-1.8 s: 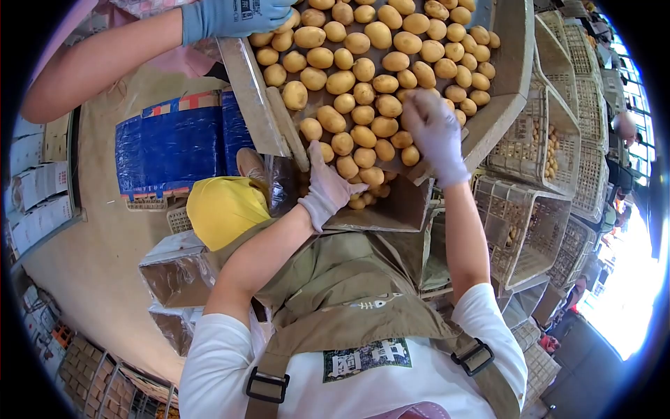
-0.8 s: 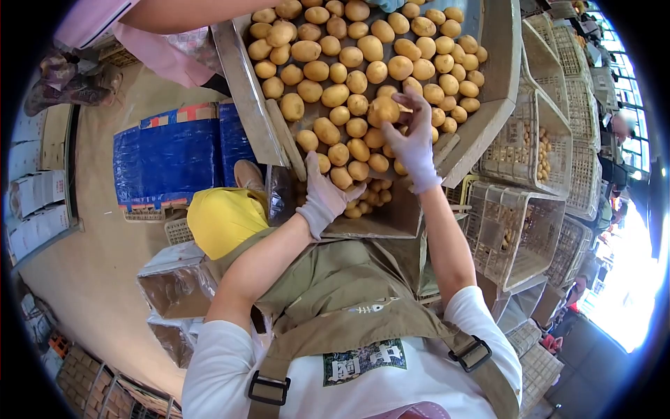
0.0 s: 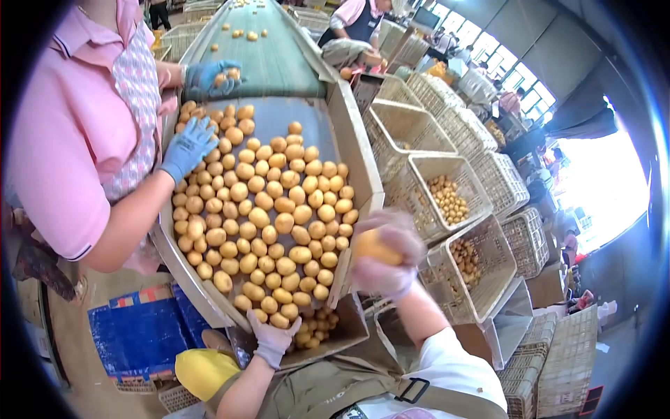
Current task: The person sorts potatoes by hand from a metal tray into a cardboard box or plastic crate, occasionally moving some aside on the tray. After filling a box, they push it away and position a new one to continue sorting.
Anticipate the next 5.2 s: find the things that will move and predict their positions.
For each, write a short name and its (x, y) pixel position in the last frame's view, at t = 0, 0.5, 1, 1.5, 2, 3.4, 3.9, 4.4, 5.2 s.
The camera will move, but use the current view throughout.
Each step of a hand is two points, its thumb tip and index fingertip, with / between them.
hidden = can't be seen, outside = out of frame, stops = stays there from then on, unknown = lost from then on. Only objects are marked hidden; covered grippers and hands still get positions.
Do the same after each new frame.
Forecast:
yellow potato: hidden hidden hidden hidden hidden (280, 294) (273, 279) hidden hidden
brownish yellow potato: hidden hidden hidden hidden hidden hidden hidden (298, 270) (276, 276)
left hand: (246, 308)/(273, 299) (246, 309)/(273, 298) (261, 312)/(269, 308) (243, 306)/(277, 299) (251, 306)/(270, 302) stops
right hand: (359, 218)/(370, 190) (335, 272)/(333, 259) (304, 307)/(295, 291) (291, 330)/(274, 312) (300, 294)/(296, 271) (310, 306)/(303, 293) (277, 286)/(272, 270) (372, 310)/(369, 296) (273, 282)/(270, 267)

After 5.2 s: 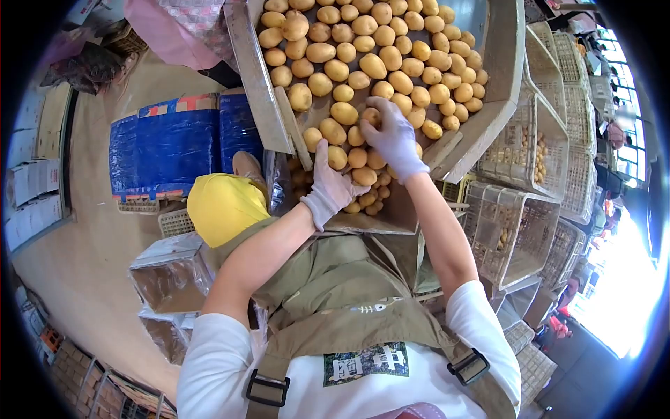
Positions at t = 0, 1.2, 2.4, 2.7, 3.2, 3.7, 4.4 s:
oblong yellow potato: hidden hidden (431, 137) (431, 137) (428, 135) (457, 182) hidden
left hand: (319, 138)/(356, 143) (317, 137)/(351, 140) (311, 133)/(349, 142) (314, 132)/(349, 141) (313, 135)/(347, 141) (317, 132)/(349, 140) (313, 139)/(335, 147)
right hand: (368, 123)/(373, 104) (349, 120)/(343, 103) (387, 160)/(400, 129) (448, 220)/(455, 205) (423, 141)/(433, 106) (446, 186)/(460, 170) (396, 154)/(405, 128)

